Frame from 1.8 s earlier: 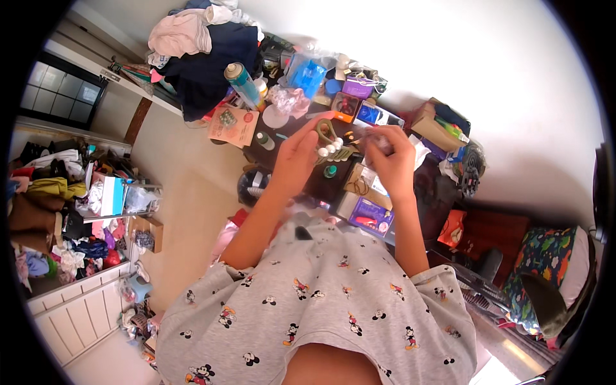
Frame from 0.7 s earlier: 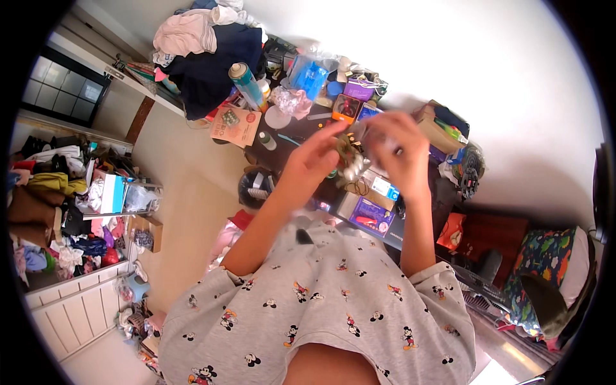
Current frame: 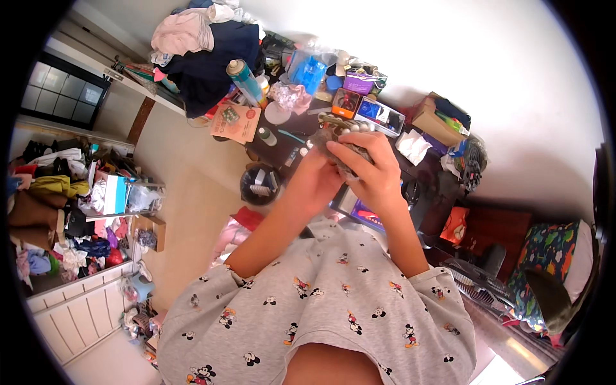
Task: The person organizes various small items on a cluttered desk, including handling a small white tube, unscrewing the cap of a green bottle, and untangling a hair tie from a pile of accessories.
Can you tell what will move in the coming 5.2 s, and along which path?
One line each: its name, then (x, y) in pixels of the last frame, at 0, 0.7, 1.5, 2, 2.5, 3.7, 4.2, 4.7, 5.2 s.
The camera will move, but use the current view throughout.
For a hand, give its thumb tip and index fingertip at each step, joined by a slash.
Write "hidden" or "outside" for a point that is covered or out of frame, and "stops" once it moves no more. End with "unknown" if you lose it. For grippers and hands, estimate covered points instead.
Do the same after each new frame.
olive hair tie with white pearls: (348, 129) (346, 137) (350, 150) (307, 122) (306, 121) hidden (304, 122) stops
crumpled grey cloth: (345, 154) (376, 124) (363, 153) (382, 150) (384, 162) (398, 173) (382, 133) (372, 142) (337, 166)
red flower hair tie: hidden hidden hidden hidden hidden (348, 96) (353, 117) (323, 144) (321, 164)
left hand: (326, 135)/(345, 132) (329, 131)/(345, 126) (335, 146)/(344, 142) (301, 132)/(298, 122) (307, 132)/(299, 122) (349, 96)/(344, 99) (347, 110)/(353, 104) (326, 152)/(338, 120) (323, 154)/(334, 140)
right hand: (347, 156)/(335, 142) (376, 133)/(375, 112) (364, 158)/(361, 138) (383, 144)/(384, 137) (386, 156)/(386, 150) (397, 168)/(398, 162) (376, 132)/(382, 118) (367, 135)/(371, 123) (332, 169)/(332, 151)

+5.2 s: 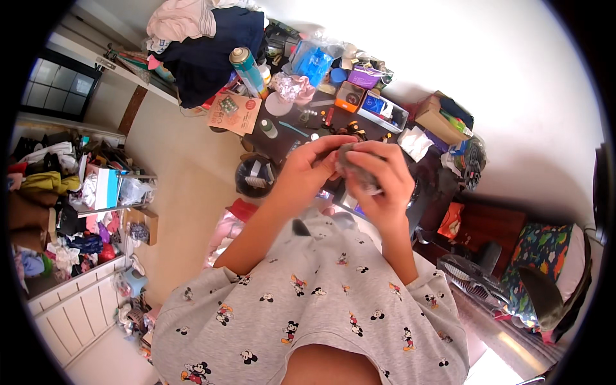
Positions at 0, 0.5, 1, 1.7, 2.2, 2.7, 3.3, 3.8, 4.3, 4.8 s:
crumpled grey cloth: (357, 168) (377, 149) (358, 160) (403, 165) (394, 168) (386, 172) (376, 185) (395, 149) (373, 162) (381, 167)
red flower hair tie: (336, 164) (344, 152) (343, 174) (364, 151) (369, 158) (359, 154) (353, 158) (356, 151) (343, 142) (354, 150)
left hand: (339, 153)/(350, 139) (336, 154)/(348, 146) (346, 146)/(351, 144) (363, 142)/(365, 145) (367, 141)/(364, 137) (363, 172)/(363, 120) (357, 179)/(361, 121) (337, 154)/(360, 128) (340, 159)/(352, 124) (361, 175)/(361, 141)
right hand: (350, 170)/(354, 153) (372, 153)/(379, 129) (364, 162)/(361, 139) (383, 152)/(390, 131) (377, 150)/(371, 149) (376, 151)/(367, 149) (373, 158)/(358, 158) (398, 162)/(412, 122) (359, 175)/(372, 133) (367, 167)/(374, 144)

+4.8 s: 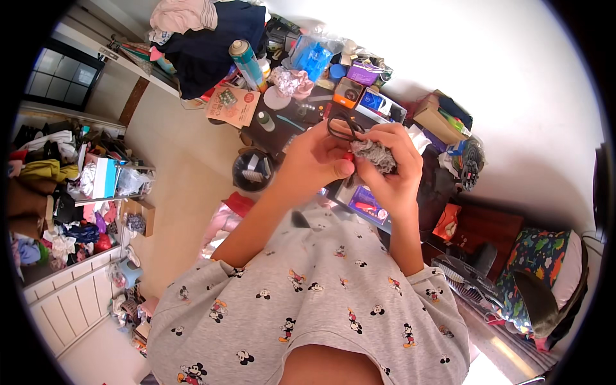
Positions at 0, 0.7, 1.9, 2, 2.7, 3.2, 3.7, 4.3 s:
crumpled grey cloth: (372, 157) (375, 161) (378, 154) (370, 153) (367, 160) (365, 171) (365, 170) (399, 130)
red flower hair tie: (346, 139) (352, 134) (344, 149) (343, 148) (353, 141) (354, 147) (323, 150) (315, 136)
left hand: (351, 163)/(353, 131) (348, 143)/(352, 128) (335, 120)/(356, 119) (337, 121)/(356, 118) (353, 136)/(360, 117) (346, 146)/(353, 133) (333, 153)/(333, 139) (328, 150)/(322, 115)
right hand: (358, 158)/(366, 134) (376, 150)/(378, 139) (358, 161)/(386, 117) (351, 164)/(370, 124) (351, 166)/(363, 136) (355, 177)/(359, 166) (356, 180)/(354, 179) (391, 131)/(384, 122)

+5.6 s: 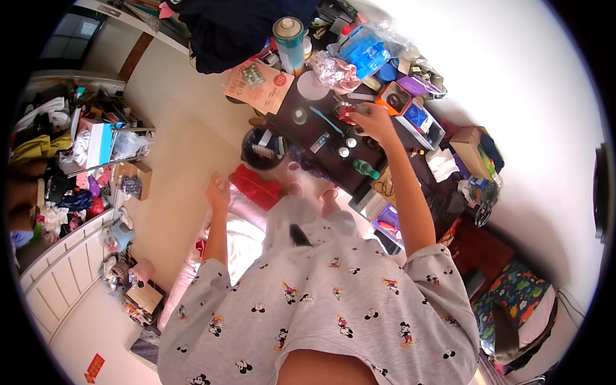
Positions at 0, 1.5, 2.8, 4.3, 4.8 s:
crumpled grey cloth: hidden hidden (465, 204) (468, 234) (459, 243)
brown spiral hair tie: hidden (393, 95) (443, 186) (409, 204) (410, 233)
thin red string hair tie: hidden hidden (445, 196) (446, 215) (440, 234)
left hand: (226, 179)/(218, 170) (262, 200)/(265, 197) (442, 199)/(444, 171) (414, 189)/(425, 176) (434, 241)/(436, 232)
right hand: (351, 113)/(354, 111) (391, 97)/(397, 96) (453, 197)/(456, 189) (461, 221)/(462, 215) (449, 232)/(452, 225)

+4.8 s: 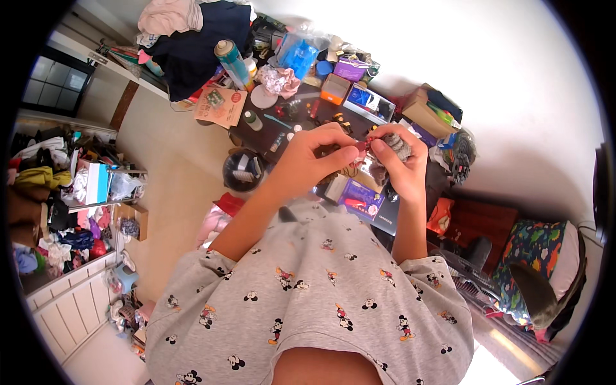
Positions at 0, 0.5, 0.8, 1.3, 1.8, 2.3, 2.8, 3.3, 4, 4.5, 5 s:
crumpled grey cloth: (393, 151) (376, 153) (371, 150) (384, 138) (362, 146) (364, 152) (341, 155) (339, 161) (337, 160) (345, 169) (364, 148)
brown spiral hair tie: (327, 151) (326, 164) (323, 163) (322, 173) (323, 173) (310, 170) (308, 167) (306, 165) hidden hidden (322, 166)
thin red string hair tie: (363, 146) (352, 161) (354, 153) (356, 138) (343, 143) (332, 147) (327, 143) (322, 139) (326, 146) (328, 150) (345, 145)
left hand: (355, 150)/(359, 147) (354, 159)/(358, 154) (348, 160)/(353, 152) (343, 139)/(349, 135) (346, 139)/(348, 144) (326, 141)/(327, 146) (332, 139)/(334, 141) (317, 133)/(318, 141) (325, 151)/(323, 153) (320, 139)/(317, 145) (341, 141)/(339, 149)
right hand: (373, 142)/(373, 134) (372, 151)/(382, 128) (362, 147)/(365, 127) (383, 131)/(378, 105) (345, 154)/(350, 121) (350, 159)/(350, 136) (323, 161)/(336, 126) (335, 164)/(333, 146) (320, 168)/(324, 111) (334, 173)/(333, 164) (353, 151)/(346, 126)

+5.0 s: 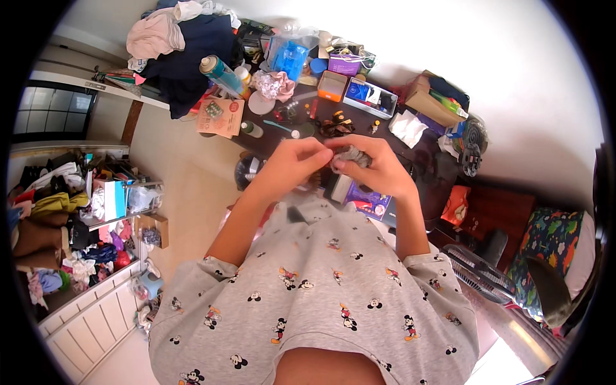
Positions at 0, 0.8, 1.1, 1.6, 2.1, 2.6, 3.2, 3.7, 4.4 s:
crumpled grey cloth: (351, 158) (381, 158) (387, 166) (386, 162) (340, 166) (363, 153) (341, 169) (359, 156) (400, 159)
brown spiral hair tie: (311, 180) (321, 183) (323, 183) (327, 177) (332, 165) (338, 151) (327, 156) (342, 154) (321, 137)
thin red string hair tie: (333, 155) (362, 152) (375, 163) stops
left hand: (328, 151)/(328, 159) (330, 152)/(335, 154) (322, 172)/(326, 163) (321, 159)/(332, 158) (339, 155)/(351, 140) (322, 137)/(343, 128) (312, 130)/(342, 120) (316, 143)/(345, 130) (307, 125)/(323, 122)
right hand: (340, 162)/(331, 136) (371, 146)/(369, 146) (380, 160)/(382, 161) (380, 153)/(386, 148) (356, 157)/(355, 145) (354, 148)/(362, 138) (333, 165)/(342, 153) (347, 141)/(355, 134) (397, 149)/(397, 146)

